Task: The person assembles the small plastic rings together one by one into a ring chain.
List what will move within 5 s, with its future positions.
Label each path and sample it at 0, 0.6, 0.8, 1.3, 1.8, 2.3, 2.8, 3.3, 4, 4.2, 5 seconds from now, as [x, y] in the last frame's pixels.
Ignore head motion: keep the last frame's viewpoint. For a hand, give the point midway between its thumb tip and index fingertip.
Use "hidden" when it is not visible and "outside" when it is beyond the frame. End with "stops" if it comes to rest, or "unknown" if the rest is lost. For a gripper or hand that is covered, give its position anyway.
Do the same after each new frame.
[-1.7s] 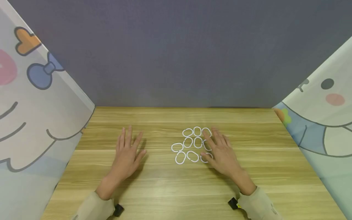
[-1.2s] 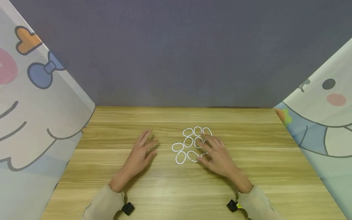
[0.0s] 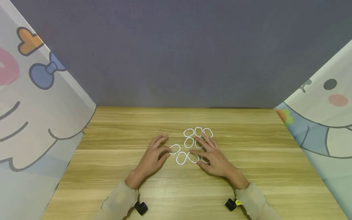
white plastic ring: [174, 149] [170, 150] [170, 151] [170, 151] [171, 150] [175, 154] [177, 158] [178, 158] stops
left hand: [169, 157] [170, 152] [170, 153] [170, 154] [172, 154] [176, 159] [178, 162] stops
right hand: [194, 159] [192, 161] [193, 162] [194, 161] [194, 157] [191, 158] [187, 161] [187, 162] [186, 161] [187, 159] [190, 155]

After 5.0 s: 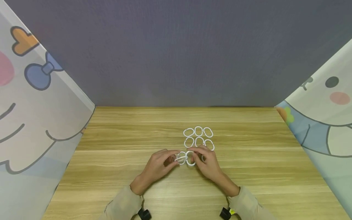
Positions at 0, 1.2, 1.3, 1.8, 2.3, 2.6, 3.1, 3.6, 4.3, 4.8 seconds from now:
white plastic ring: [180, 158] [183, 158] [182, 159] [180, 160] [180, 159] [182, 158] [178, 157] [173, 153] [175, 157] [176, 159]
white plastic ring: [190, 158] [186, 162] [183, 163] [183, 165] [177, 165] [176, 166] [171, 167] [168, 162] [169, 163] [171, 163]
left hand: [179, 162] [177, 163] [178, 164] [178, 165] [176, 163] [176, 161] [171, 161] [166, 156] [169, 160] [172, 162]
right hand: [190, 155] [189, 160] [188, 161] [187, 163] [187, 163] [188, 162] [187, 160] [183, 168] [185, 162] [187, 158]

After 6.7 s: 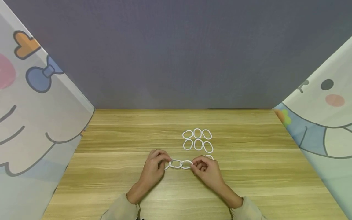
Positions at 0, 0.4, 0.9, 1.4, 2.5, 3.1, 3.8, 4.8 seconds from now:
white plastic ring: [207, 159] [207, 159] [207, 159] [207, 159] [207, 159] [207, 160] [205, 158] [195, 160]
left hand: [166, 164] [174, 165] [178, 169] stops
right hand: [191, 169] [190, 168] [189, 171] [188, 171] [208, 162] [207, 163] [205, 161] [197, 161]

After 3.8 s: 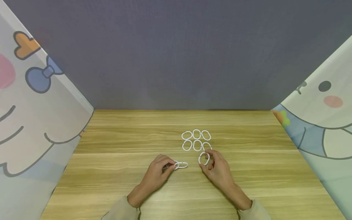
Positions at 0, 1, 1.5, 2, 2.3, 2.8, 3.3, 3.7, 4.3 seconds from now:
white plastic ring: hidden hidden hidden hidden hidden [163, 166] [161, 164] [156, 160] [156, 160]
white plastic ring: [204, 159] [194, 160] [187, 163] [191, 162] [191, 163] [192, 162] [190, 162] [189, 162] [187, 163]
left hand: [175, 170] [175, 169] [175, 170] [176, 170] [176, 169] [173, 166] [171, 164] [178, 163] [182, 168]
right hand: [204, 161] [196, 162] [188, 165] [191, 163] [193, 162] [196, 165] [194, 166] [194, 167] [192, 168]

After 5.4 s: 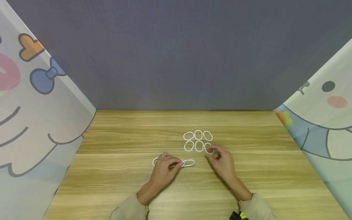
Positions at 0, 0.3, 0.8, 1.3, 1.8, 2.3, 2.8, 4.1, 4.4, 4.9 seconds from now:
white plastic ring: [209, 149] [209, 148] [210, 150] [209, 150] [210, 146] [215, 145] [209, 149] [194, 162] [194, 163] [198, 159]
right hand: [208, 155] [208, 155] [209, 158] [211, 157] [216, 153] [221, 145] [214, 152] [197, 165] [197, 166] [200, 161]

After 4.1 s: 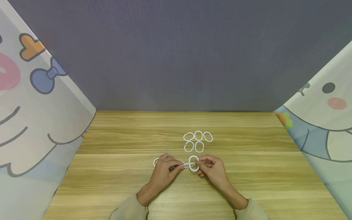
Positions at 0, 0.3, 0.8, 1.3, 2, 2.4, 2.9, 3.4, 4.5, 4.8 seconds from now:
white plastic ring: [199, 147] [199, 147] [199, 147] [199, 147] [199, 147] [199, 147] [199, 147] [199, 147] [201, 154] [201, 154]
left hand: [184, 170] [184, 169] [182, 168] [179, 166] [178, 165] [184, 167] stops
right hand: [197, 166] [197, 166] [200, 162] [200, 163] [198, 164] [197, 167] [195, 170] [195, 168] [201, 163] [200, 158]

